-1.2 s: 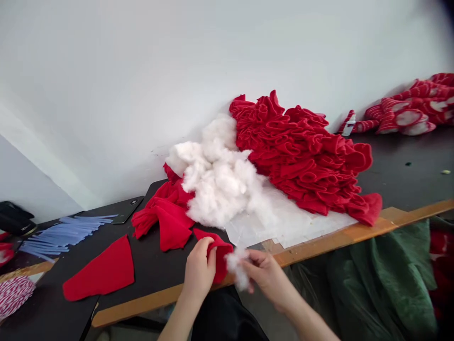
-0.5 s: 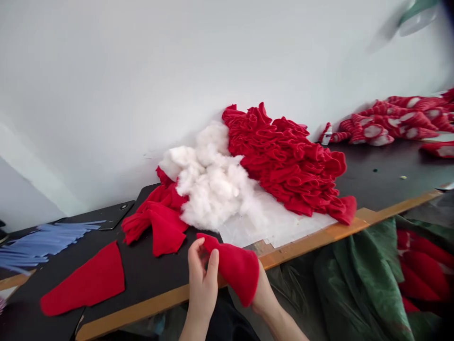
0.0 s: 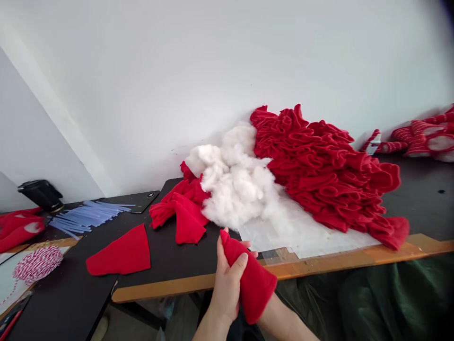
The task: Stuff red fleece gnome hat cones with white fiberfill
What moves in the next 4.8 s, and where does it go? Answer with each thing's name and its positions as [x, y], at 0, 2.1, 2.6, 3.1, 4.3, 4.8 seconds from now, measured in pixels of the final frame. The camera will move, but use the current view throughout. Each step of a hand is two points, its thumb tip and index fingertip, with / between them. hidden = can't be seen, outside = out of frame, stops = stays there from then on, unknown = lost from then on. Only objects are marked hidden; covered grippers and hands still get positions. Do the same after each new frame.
red fleece hat cone: [248, 277] [244, 285] [246, 289] [242, 285] [247, 285] [233, 258]
left hand: [241, 250]/[223, 233] [230, 250]/[237, 244] [236, 256]/[241, 249] [217, 243]/[223, 237] [222, 247]/[225, 240] [221, 227]/[220, 224]

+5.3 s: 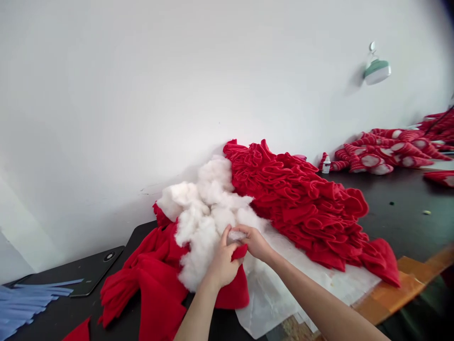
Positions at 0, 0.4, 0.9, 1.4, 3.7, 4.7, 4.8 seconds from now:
red fleece hat cone: [234, 282] [238, 269] outside outside outside outside outside
large white fiberfill wad: [243, 227] [278, 230] [276, 278] [255, 282] hidden hidden hidden
left hand: [244, 257]/[243, 251] [239, 241]/[236, 236] [280, 291]/[276, 284] [256, 322]/[254, 300] outside/[231, 318] outside/[217, 308] outside/[212, 304]
right hand: [239, 242]/[230, 237] [288, 225]/[278, 221] [272, 261]/[265, 258] [252, 276]/[248, 265] outside outside/[206, 338] outside/[213, 325]

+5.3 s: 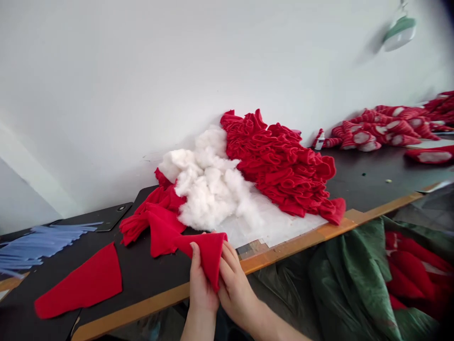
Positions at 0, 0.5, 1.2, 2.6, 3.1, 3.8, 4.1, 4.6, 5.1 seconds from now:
red fleece hat cone: [206, 254] [204, 241] [209, 239] [218, 242] [219, 241] [215, 245] [214, 242] [220, 228] [219, 235]
white fiberfill clump: [248, 212] [245, 204] [237, 240] hidden hidden hidden hidden hidden hidden
left hand: [198, 243]/[212, 236] [193, 231]/[202, 222] [201, 226]/[212, 220] [207, 226]/[215, 217] [213, 228]/[210, 220] [214, 234]/[224, 226] [211, 234]/[222, 227] [225, 243]/[215, 231] [207, 241]/[204, 237]
right hand: [214, 273]/[201, 251] [241, 211]/[239, 205] [256, 254]/[247, 249] [247, 223]/[242, 217] [232, 248]/[226, 243] [225, 260]/[206, 243] [237, 246]/[237, 227] [235, 250]/[229, 233] [239, 241]/[233, 234]

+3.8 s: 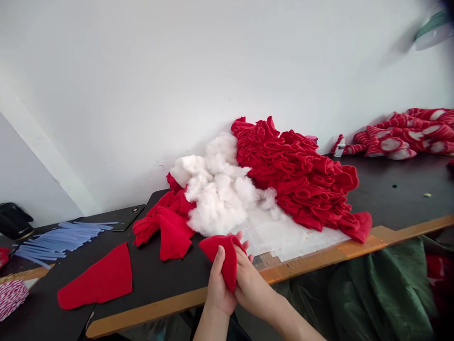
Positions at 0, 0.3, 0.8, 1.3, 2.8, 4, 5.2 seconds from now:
red fleece hat cone: [223, 255] [222, 251] [228, 238] [227, 244] [232, 243] [216, 260] [214, 252]
left hand: [222, 243]/[232, 235] [219, 243]/[230, 236] [233, 254]/[223, 240] [215, 250]/[212, 245] [225, 257]/[218, 243] [195, 247]/[204, 233] [210, 241]/[218, 240]
right hand: [232, 271]/[213, 252] [246, 258]/[246, 237] [243, 262]/[238, 243] [248, 253]/[242, 244] [246, 248]/[245, 246] [234, 271]/[230, 251] [244, 264]/[226, 263]

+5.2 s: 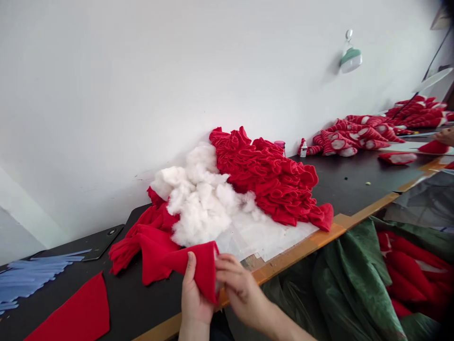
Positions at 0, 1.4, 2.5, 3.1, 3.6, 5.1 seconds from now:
red fleece hat cone: [198, 265] [225, 237] [206, 267] [208, 270] [215, 268] [175, 266]
small white fiberfill clump: [249, 204] [244, 239] hidden hidden hidden hidden
left hand: [193, 254]/[201, 251] [213, 225]/[221, 220] [201, 260]/[210, 253] [200, 260]/[210, 253] [197, 257]/[219, 252] [175, 259]/[184, 254]
right hand: [227, 272]/[210, 275] [251, 249]/[246, 240] [213, 288]/[194, 287] [213, 289]/[193, 282] [223, 284]/[201, 281] [199, 266]/[194, 260]

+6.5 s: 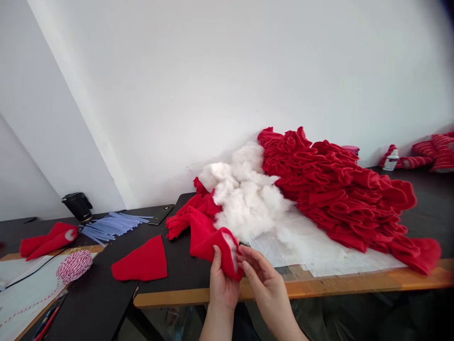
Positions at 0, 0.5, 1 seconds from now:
left hand: [220, 244]/[232, 240] [223, 244]/[229, 237] [231, 244]/[231, 238]
right hand: [243, 261]/[238, 248] [235, 257]/[236, 239] [241, 258]/[241, 247]

